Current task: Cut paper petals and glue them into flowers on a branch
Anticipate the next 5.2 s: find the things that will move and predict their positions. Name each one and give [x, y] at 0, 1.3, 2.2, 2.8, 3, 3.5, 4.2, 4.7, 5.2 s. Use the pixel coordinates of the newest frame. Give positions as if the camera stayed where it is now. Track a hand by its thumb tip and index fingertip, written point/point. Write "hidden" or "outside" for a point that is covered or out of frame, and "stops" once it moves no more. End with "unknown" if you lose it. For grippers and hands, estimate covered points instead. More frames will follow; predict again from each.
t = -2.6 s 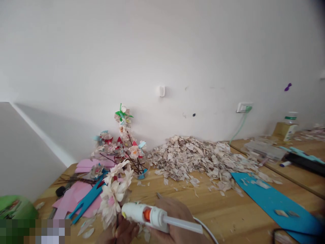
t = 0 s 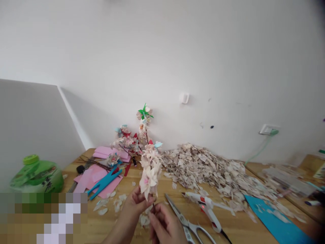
branch with pale pink flowers: [151, 176] [140, 170] [138, 172] [136, 170] [137, 171] [138, 171] [140, 171] [147, 170] [146, 170]
left hand: [156, 198]/[151, 191] [131, 179]/[135, 166] [128, 178]/[130, 172] [127, 176]/[129, 170] [128, 178]/[130, 171] [128, 178]/[131, 170] [129, 181]/[133, 165] [131, 185]/[134, 167] [130, 186]/[132, 170]
right hand: [150, 211]/[150, 219] [149, 200]/[153, 214] [154, 201]/[153, 211] [153, 199]/[152, 208] [153, 198]/[153, 209] [154, 198]/[153, 207] [155, 196]/[155, 205] [159, 194]/[157, 200] [158, 195]/[156, 201]

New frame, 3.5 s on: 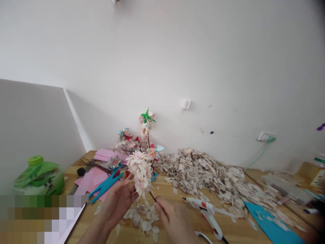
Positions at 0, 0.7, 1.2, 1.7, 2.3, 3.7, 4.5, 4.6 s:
branch with pale pink flowers: [141, 175] [143, 175] [150, 174] [149, 174] [149, 174] [147, 175] [154, 161] [153, 161]
left hand: [132, 181]/[135, 173] [133, 184]/[137, 168] [136, 188]/[137, 171] [135, 189]/[135, 174] [134, 187]/[134, 175] [135, 187]/[135, 173] [142, 190]/[147, 183] [146, 192]/[149, 186]
right hand: [157, 203]/[156, 212] [158, 200]/[158, 210] [162, 198]/[160, 205] [161, 199]/[158, 206] [161, 200]/[160, 207] [162, 199]/[161, 207] [164, 189]/[159, 197] [164, 189]/[159, 197]

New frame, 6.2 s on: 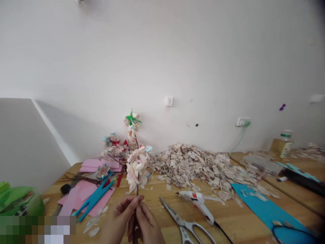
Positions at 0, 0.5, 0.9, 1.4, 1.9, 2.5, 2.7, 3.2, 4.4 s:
left hand: [142, 198]/[144, 200] [143, 200]/[142, 204] [147, 207]/[145, 209] [149, 206]/[144, 213] [148, 205]/[143, 214] [147, 205]/[143, 213] [147, 206]/[143, 214] [146, 204]/[142, 214] [146, 205]/[141, 216]
right hand: [136, 204]/[127, 206] [152, 202]/[154, 190] [148, 204]/[153, 189] [148, 206]/[152, 190] [149, 205]/[152, 189] [149, 206]/[153, 189] [149, 206]/[153, 189] [149, 206]/[152, 190] [150, 210]/[151, 192]

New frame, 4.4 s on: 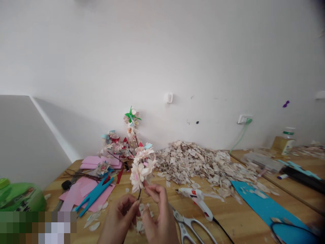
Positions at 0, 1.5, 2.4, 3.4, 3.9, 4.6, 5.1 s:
left hand: [144, 202]/[139, 213] [143, 199]/[137, 215] [143, 198]/[138, 210] [142, 197]/[140, 206] [142, 197]/[141, 207] [142, 197]/[140, 205] [143, 200]/[140, 211]
right hand: [148, 207]/[149, 189] [153, 206]/[150, 187] [153, 204]/[151, 183] [150, 201]/[150, 184] [150, 201]/[150, 184] [149, 201]/[152, 181] [147, 202]/[153, 180]

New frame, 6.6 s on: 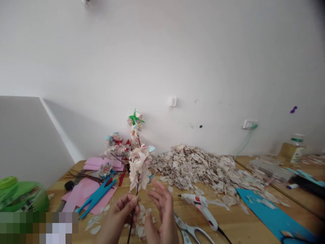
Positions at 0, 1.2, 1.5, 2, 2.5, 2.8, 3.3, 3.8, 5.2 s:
branch with pale pink flowers: [139, 170] [133, 169] [133, 172] [141, 168] [156, 166] [159, 159] [154, 141] [125, 148] [127, 150]
left hand: [140, 198]/[137, 209] [135, 193]/[132, 200] [134, 194]/[130, 198] [139, 199]/[133, 201] [130, 191]/[125, 186] [113, 184]/[107, 178] [101, 180]/[94, 175] [91, 179]/[83, 175] [87, 181]/[82, 176]
right hand: [151, 209]/[158, 185] [132, 218]/[128, 219] [129, 224]/[127, 221] [127, 224]/[124, 224] [141, 209]/[142, 215] [152, 198]/[152, 202] [149, 170]/[149, 174] [134, 170]/[133, 172] [137, 169]/[139, 167]

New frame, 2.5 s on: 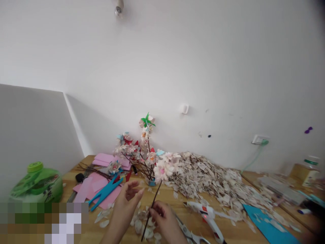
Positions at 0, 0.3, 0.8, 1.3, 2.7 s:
branch with pale pink flowers: [166, 169] [169, 163] [165, 144] [137, 148] [136, 150]
left hand: [143, 190]/[138, 184] [128, 180]/[121, 174] [118, 175]/[110, 170] [110, 173]/[101, 168] [107, 174]/[100, 169]
right hand: [150, 209]/[150, 214] [160, 199]/[160, 204] [158, 172]/[158, 176] [144, 170]/[143, 171] [145, 169]/[147, 168]

